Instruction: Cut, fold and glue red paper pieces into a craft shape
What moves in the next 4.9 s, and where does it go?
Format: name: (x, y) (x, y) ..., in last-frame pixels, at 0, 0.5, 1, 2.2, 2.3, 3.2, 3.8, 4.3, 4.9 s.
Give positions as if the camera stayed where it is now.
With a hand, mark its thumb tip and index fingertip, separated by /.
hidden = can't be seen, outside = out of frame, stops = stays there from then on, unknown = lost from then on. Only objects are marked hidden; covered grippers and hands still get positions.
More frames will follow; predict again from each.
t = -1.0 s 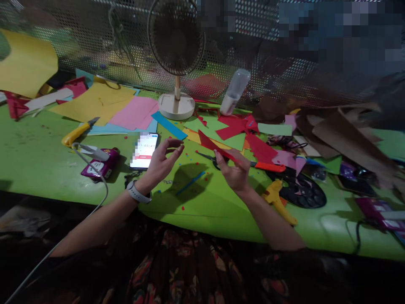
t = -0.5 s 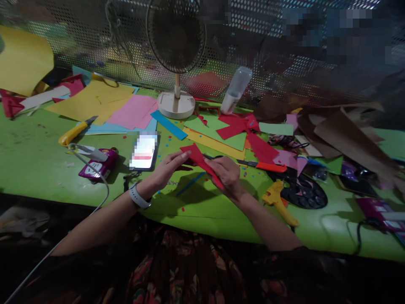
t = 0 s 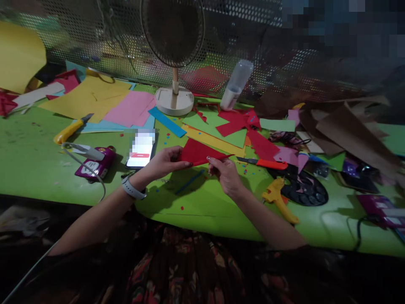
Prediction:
folded red paper triangle: (199, 153) (199, 143) (194, 151) (196, 155) (196, 155) (200, 161) (201, 161) (201, 162) (194, 150)
left hand: (192, 165)/(192, 158) (178, 143)/(166, 127) (188, 145)/(188, 150) (193, 154)/(195, 154) (193, 155)/(195, 155) (199, 161)/(202, 162) (198, 160)/(200, 164) (197, 160)/(199, 164) (185, 148)/(191, 151)
right hand: (209, 158)/(209, 162) (218, 156)/(220, 150) (214, 167)/(207, 155) (192, 168)/(192, 166) (194, 166)/(195, 165) (197, 164)/(198, 160) (196, 164)/(198, 157) (196, 164)/(198, 157) (202, 154)/(209, 143)

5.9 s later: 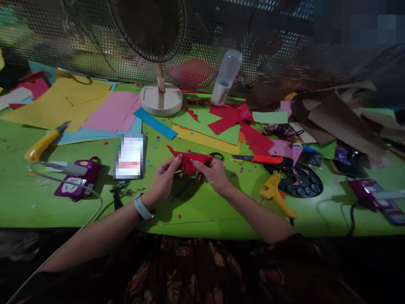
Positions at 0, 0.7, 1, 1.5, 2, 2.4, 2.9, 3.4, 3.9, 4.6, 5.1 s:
folded red paper triangle: (190, 160) (189, 159) (188, 158) (189, 158) (189, 159) (186, 158) (183, 161) (180, 163) (184, 158) (191, 149) (185, 168)
left hand: (181, 159)/(185, 161) (192, 168)/(192, 164) (192, 168)/(191, 164) (190, 167)/(188, 168) (191, 167)/(189, 168) (188, 164)/(185, 166) (190, 165)/(191, 165) (193, 171)/(193, 169) (188, 169)/(188, 169) (176, 155)/(182, 157) (181, 161)/(181, 162)
right hand: (192, 163)/(194, 167) (192, 162)/(195, 168) (193, 161)/(195, 168) (193, 161)/(195, 169) (192, 161)/(196, 169) (209, 148)/(210, 157) (195, 161)/(198, 168) (193, 164)/(196, 171) (198, 160)/(200, 169) (199, 163)/(199, 167) (197, 174)/(193, 164)

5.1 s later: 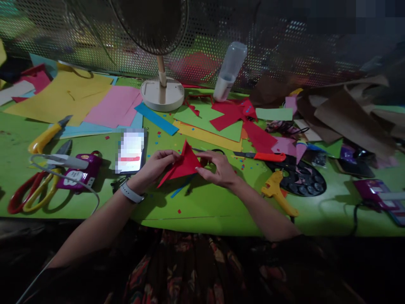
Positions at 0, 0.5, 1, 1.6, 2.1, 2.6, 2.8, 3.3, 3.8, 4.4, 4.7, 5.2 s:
folded red paper triangle: (185, 164) (192, 154) (180, 145) (166, 135) (170, 138) (174, 141) stops
small black scissors: (211, 153) (211, 153) (212, 155) (197, 155) (186, 164) (186, 164) (187, 164) (187, 165) (188, 165) (188, 163) stops
left hand: (181, 157)/(181, 158) (189, 166)/(190, 161) (176, 152)/(175, 149) (164, 141)/(164, 143) (167, 144)/(167, 146) stops
right hand: (197, 169)/(193, 160) (197, 158)/(204, 168) (219, 161)/(218, 155) (203, 163)/(208, 162) (193, 175)/(198, 172) (193, 173)/(198, 173) stops

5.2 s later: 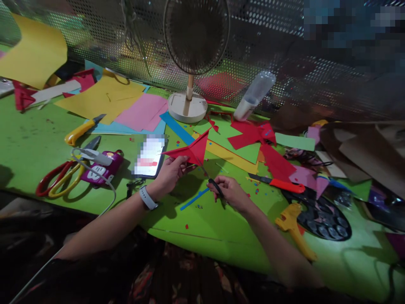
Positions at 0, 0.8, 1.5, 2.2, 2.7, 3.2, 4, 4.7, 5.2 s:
folded red paper triangle: (195, 152) (195, 151) (198, 154) (200, 156) (201, 156) (201, 157) (201, 157) (202, 158) (198, 156)
small black scissors: (211, 181) (210, 181) (211, 180) (211, 180) (211, 180) (211, 180) (211, 179) (212, 179) (242, 172)
left hand: (190, 156)/(187, 159) (189, 156)/(188, 156) (192, 159)/(190, 162) (194, 160)/(192, 165) (195, 161)/(191, 168) (194, 162)/(191, 169) (195, 162)/(193, 169) (195, 163)/(193, 166) (191, 159)/(189, 161)
right hand: (206, 187)/(212, 189) (206, 188)/(213, 188) (206, 186)/(213, 188) (206, 187)/(214, 186) (206, 186)/(212, 187) (206, 186)/(213, 187) (206, 187)/(213, 186) (206, 186)/(214, 187) (239, 178)/(247, 181)

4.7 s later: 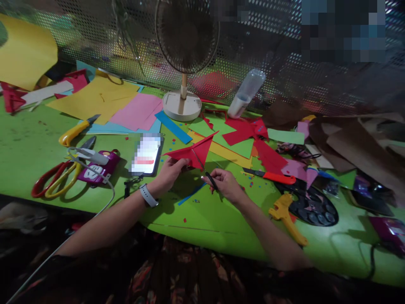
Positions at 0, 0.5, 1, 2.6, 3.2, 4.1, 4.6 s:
folded red paper triangle: (197, 154) (193, 153) (199, 161) (199, 165) stops
small black scissors: (208, 174) (236, 167) hidden (239, 172) stops
left hand: (191, 159)/(189, 162) (187, 156)/(184, 158) (190, 163)/(189, 166) (196, 160)/(197, 156) (198, 164)/(200, 159) (202, 169)/(201, 161) (202, 169)/(201, 163)
right hand: (202, 180)/(210, 182) (234, 172)/(241, 175) (230, 170)/(227, 157) (209, 168)/(208, 169) (207, 168)/(207, 168) stops

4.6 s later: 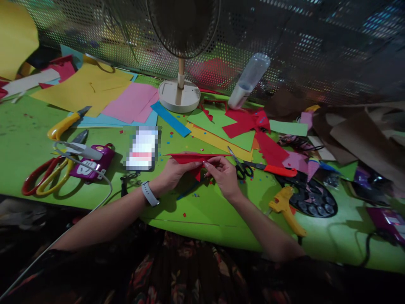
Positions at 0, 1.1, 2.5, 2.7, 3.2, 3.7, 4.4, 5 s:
left hand: (201, 163)/(200, 157) (199, 160)/(197, 157) (202, 167)/(201, 160) (202, 167)/(201, 163) (200, 167)/(200, 160) (201, 166)/(200, 160) (202, 167)/(200, 161) (193, 149)/(196, 149)
right hand: (205, 164)/(208, 163) (208, 162)/(209, 167) (205, 165)/(207, 172) (205, 167)/(206, 172) (208, 168)/(208, 172) (210, 167)/(209, 174) (204, 168)/(209, 179) (215, 163)/(216, 170)

